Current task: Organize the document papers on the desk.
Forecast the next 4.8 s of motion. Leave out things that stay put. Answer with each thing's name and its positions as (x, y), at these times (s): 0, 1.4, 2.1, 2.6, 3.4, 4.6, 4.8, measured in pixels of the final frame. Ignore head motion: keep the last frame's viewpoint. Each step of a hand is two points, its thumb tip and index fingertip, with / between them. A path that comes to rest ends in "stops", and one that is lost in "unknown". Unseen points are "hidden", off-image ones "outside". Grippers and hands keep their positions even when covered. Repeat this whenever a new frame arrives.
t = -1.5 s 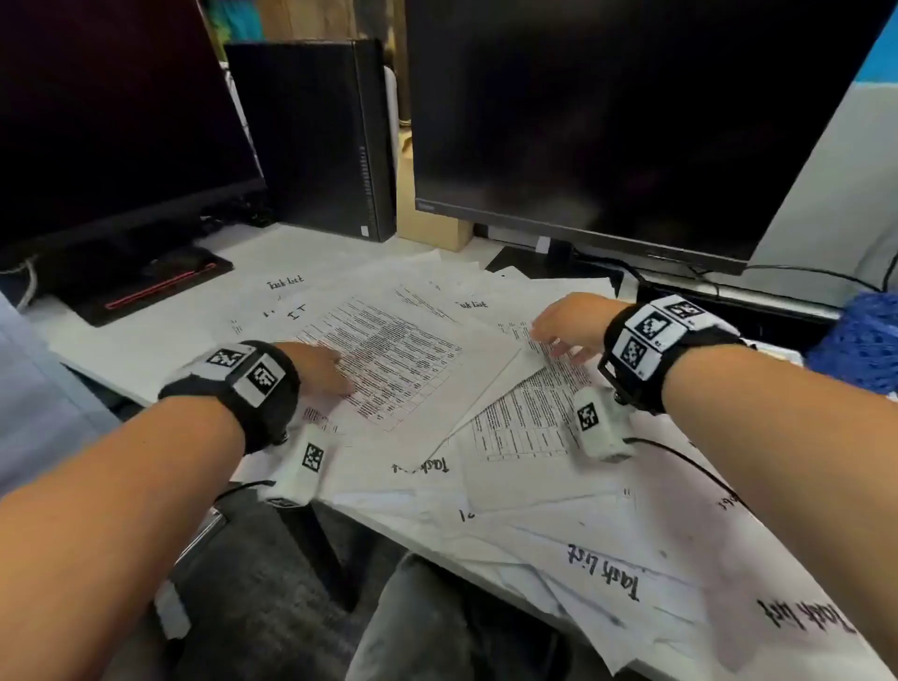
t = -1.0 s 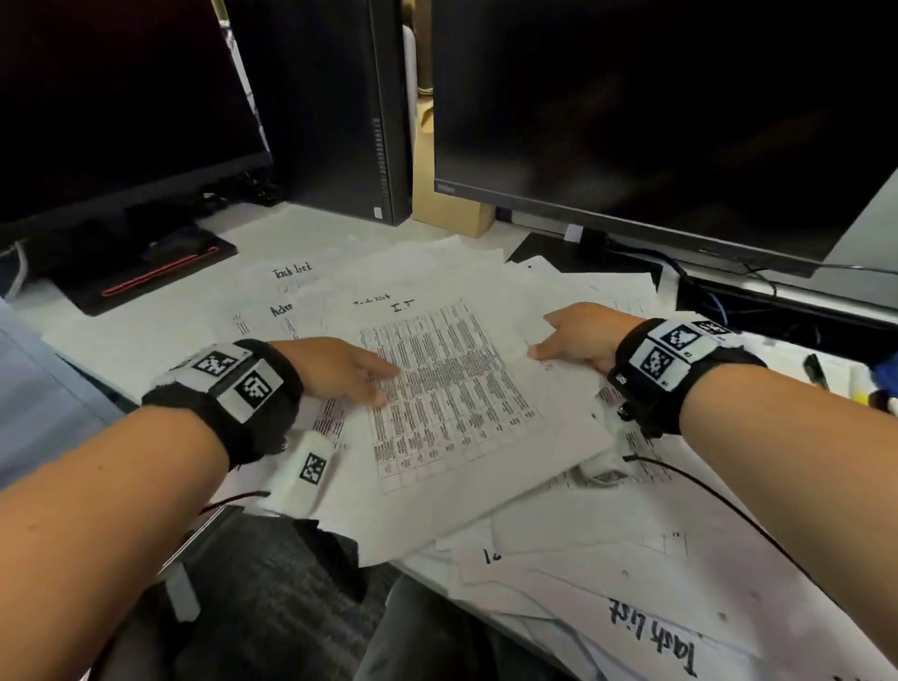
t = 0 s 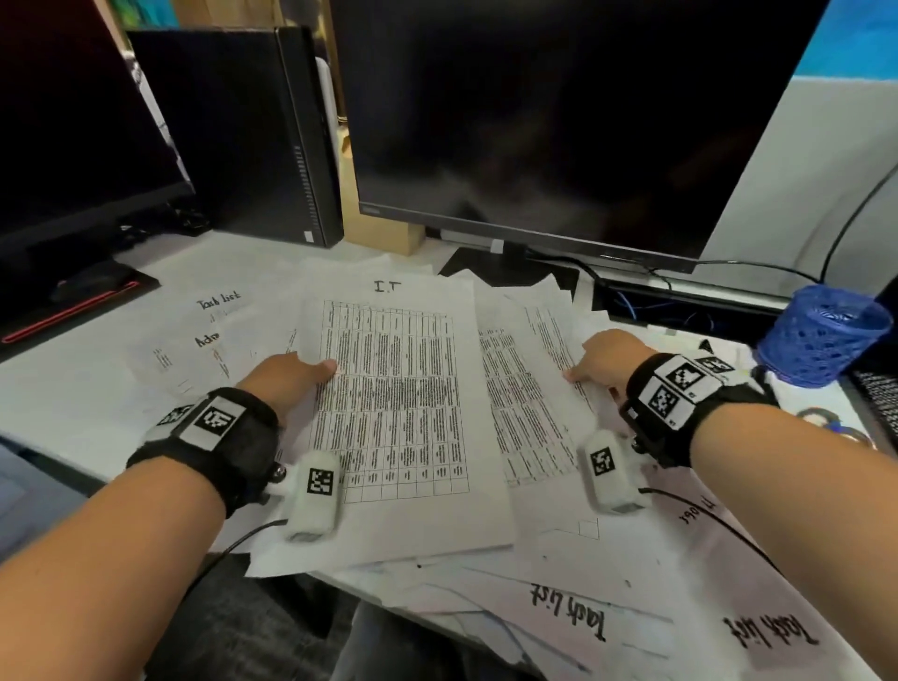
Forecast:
paper stack headed I.T: (396, 396) (550, 366) (476, 394) (469, 371) (603, 236) (520, 255) (517, 253)
left hand: (333, 352)/(309, 370) (290, 413)/(246, 402) (259, 367)/(219, 340) (248, 357)/(239, 360) (239, 251)/(244, 232) (424, 209)/(413, 193) (424, 214)/(413, 199)
right hand: (563, 367)/(586, 363) (628, 339)/(621, 318) (561, 398)/(549, 394) (536, 365)/(545, 371) (719, 181)/(709, 180) (762, 31)/(770, 10) outside

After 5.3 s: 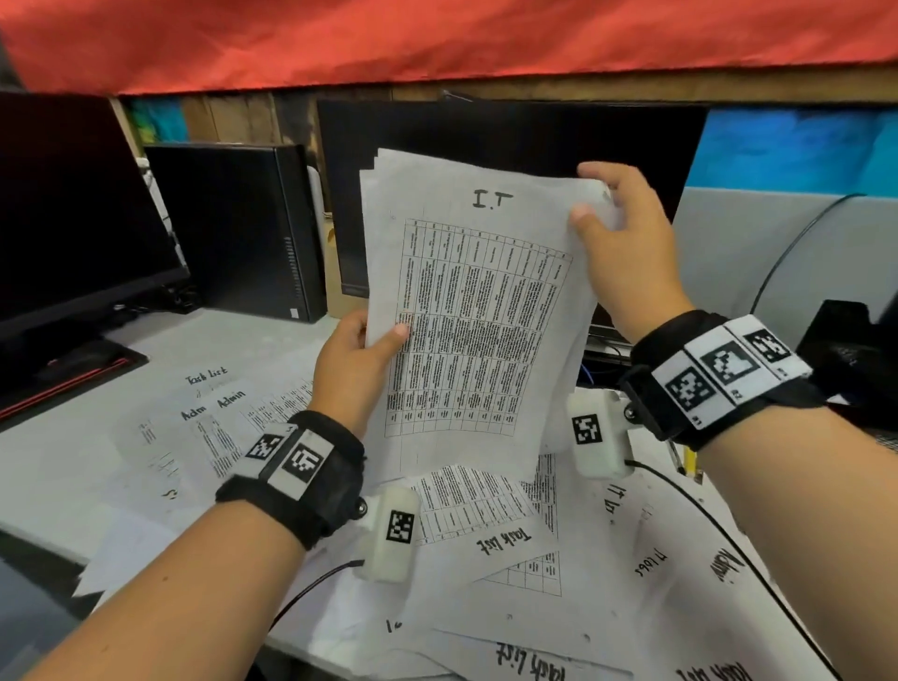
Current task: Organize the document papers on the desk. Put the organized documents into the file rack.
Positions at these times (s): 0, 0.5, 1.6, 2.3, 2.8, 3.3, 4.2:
paper stack headed I.T: (474, 326) (479, 291) (466, 325) (575, 357) hidden hidden hidden
left hand: (398, 319)/(391, 307) (383, 296)/(381, 279) (385, 339)/(387, 322) (473, 360)/(497, 374) unknown
right hand: (580, 206)/(588, 158) (570, 280)/(562, 268) (557, 315)/(562, 293) (738, 415)/(719, 414) unknown

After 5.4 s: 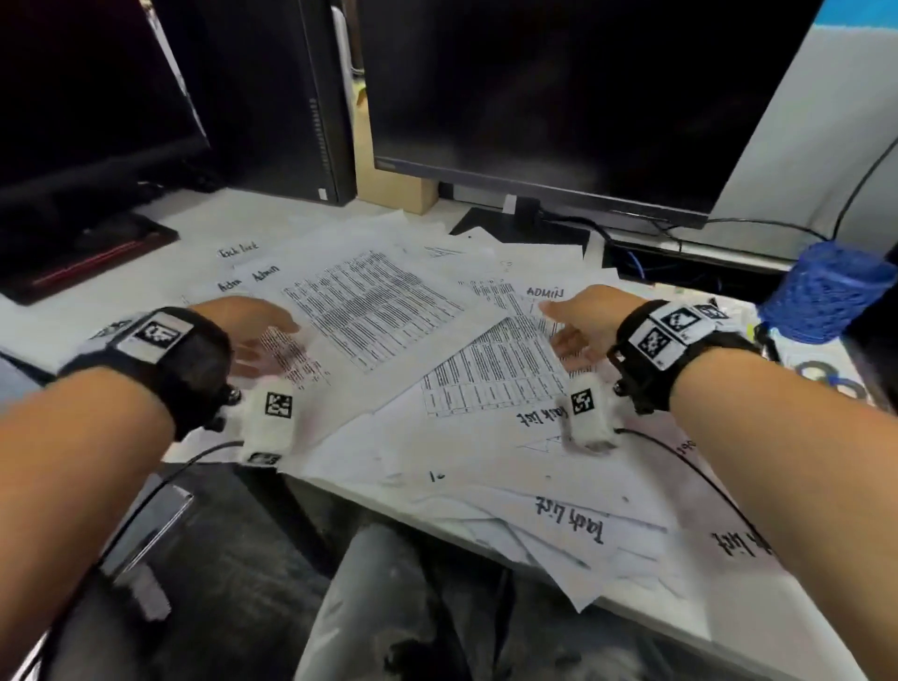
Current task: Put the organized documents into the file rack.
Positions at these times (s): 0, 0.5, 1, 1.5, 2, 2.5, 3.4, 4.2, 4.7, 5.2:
paper stack headed Admin: (372, 309) (351, 311) (340, 300) (364, 306) (377, 313) (415, 332) (434, 327) (528, 326) (519, 337) (503, 280)
left hand: (297, 340)/(287, 337) (293, 335)/(273, 339) (266, 318)/(245, 323) (255, 329)/(283, 305) (310, 334)/(311, 315) (337, 355)/(346, 312) (370, 340)/(362, 329) (377, 316)/(353, 330) (367, 284)/(365, 268) (370, 319)/(361, 255)
right hand: (536, 309)/(550, 330) (513, 308)/(520, 309) (464, 293)/(479, 305) (555, 326)/(577, 328) (562, 311)/(580, 315) (547, 360)/(574, 339) (521, 313)/(543, 340) (589, 333)/(604, 335) (583, 358)/(585, 350) (570, 321)/(555, 318)

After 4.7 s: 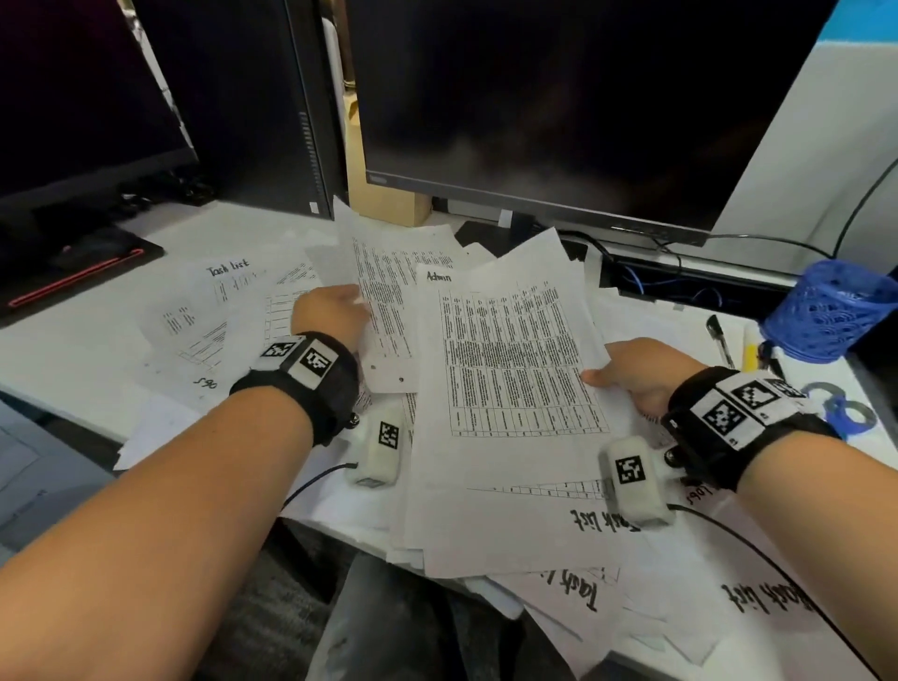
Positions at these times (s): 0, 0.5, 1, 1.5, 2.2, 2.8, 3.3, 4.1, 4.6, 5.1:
paper stack headed Admin: (516, 358) (500, 302) (508, 313) (461, 298) (535, 162) (524, 226) (570, 214) (552, 223) (572, 233) hidden
left hand: (358, 306)/(356, 288) (361, 343)/(351, 277) (357, 289)/(357, 293) (403, 301)/(403, 257) (439, 154)/(415, 134) (425, 223)/(419, 200) (456, 194)/(463, 161) (458, 255)/(463, 236) (483, 254)/(496, 236) unknown
right hand: (583, 381)/(584, 371) (569, 344)/(553, 339) (577, 317)/(570, 315) (545, 323)/(537, 313) (615, 195)/(637, 153) outside (695, 128)/(703, 81) (634, 263)/(635, 225) (678, 310)/(659, 298) unknown

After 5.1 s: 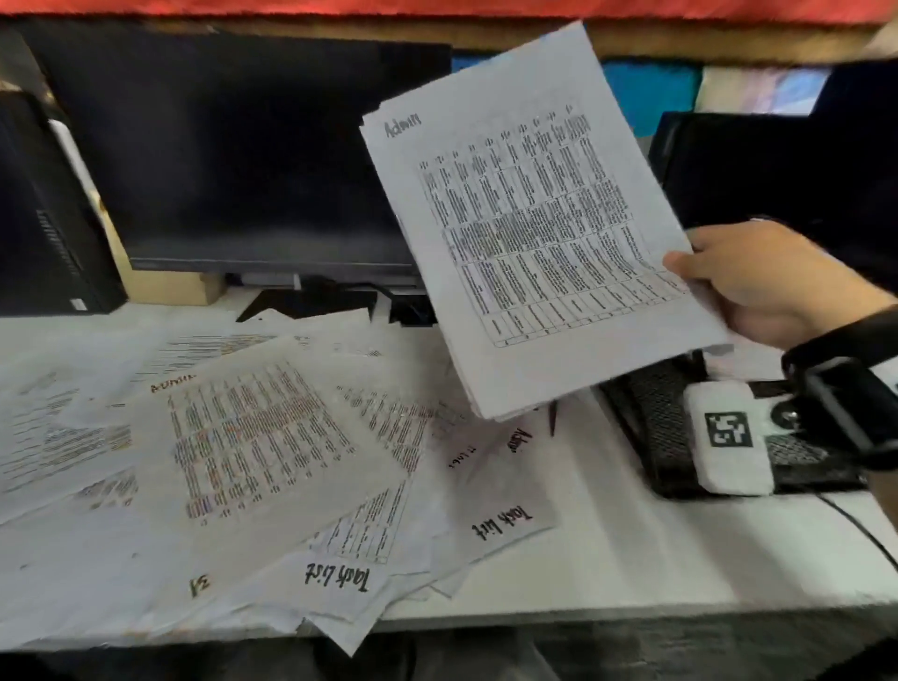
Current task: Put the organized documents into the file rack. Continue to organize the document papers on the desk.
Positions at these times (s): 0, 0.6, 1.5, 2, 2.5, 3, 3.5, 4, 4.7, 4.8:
paper stack headed ADMIN, marked 31: (255, 442) (255, 442) (255, 442) (255, 442) (255, 442) (265, 439) (235, 451) (242, 431) (213, 408) (220, 397)

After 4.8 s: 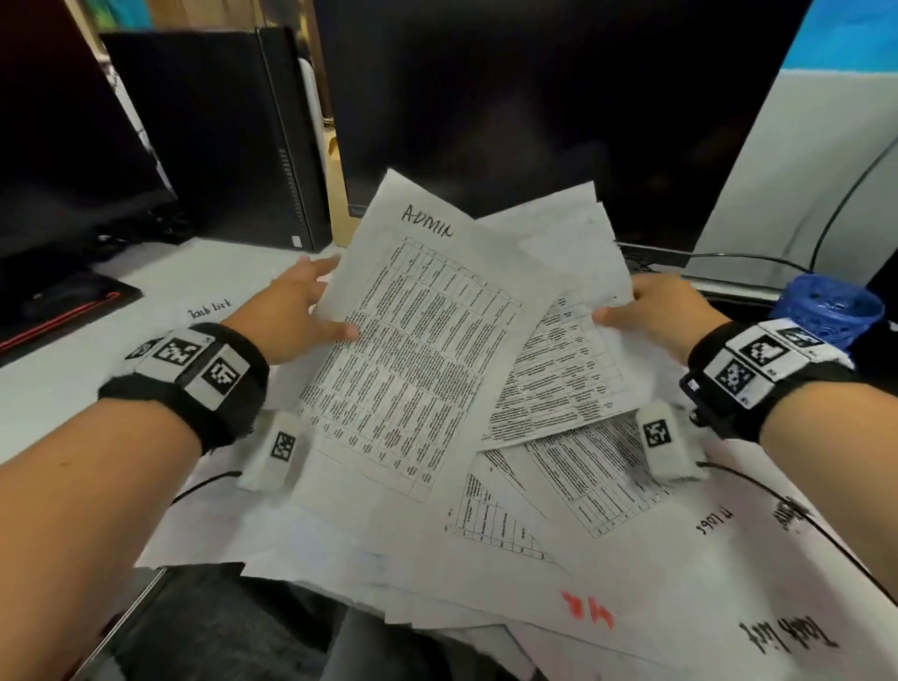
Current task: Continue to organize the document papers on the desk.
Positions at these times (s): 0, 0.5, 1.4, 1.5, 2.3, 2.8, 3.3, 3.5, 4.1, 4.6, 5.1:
paper stack headed ADMIN, marked 31: (421, 362) (443, 344) (381, 392) (388, 394) (457, 273) (501, 233) (554, 272) (558, 274) (558, 273) (566, 240) (549, 260)
left hand: (360, 330)/(357, 290) (407, 272)/(398, 239) (321, 389)/(300, 391) (325, 389)/(306, 394) (385, 304)/(404, 307) (396, 244)/(377, 191) (454, 256)/(444, 217) (461, 269)/(449, 241) (458, 267)/(456, 244) (466, 251)/(478, 216) (461, 326)/(463, 309)
right hand: (591, 312)/(590, 300) (595, 273)/(594, 250) (594, 409)/(630, 405) (584, 416)/(618, 414) (664, 247)/(660, 244) (672, 238)/(667, 200) (792, 115)/(774, 111) (726, 143)/outside (710, 201)/(734, 163) (694, 252)/(676, 229) (659, 340)/(637, 311)

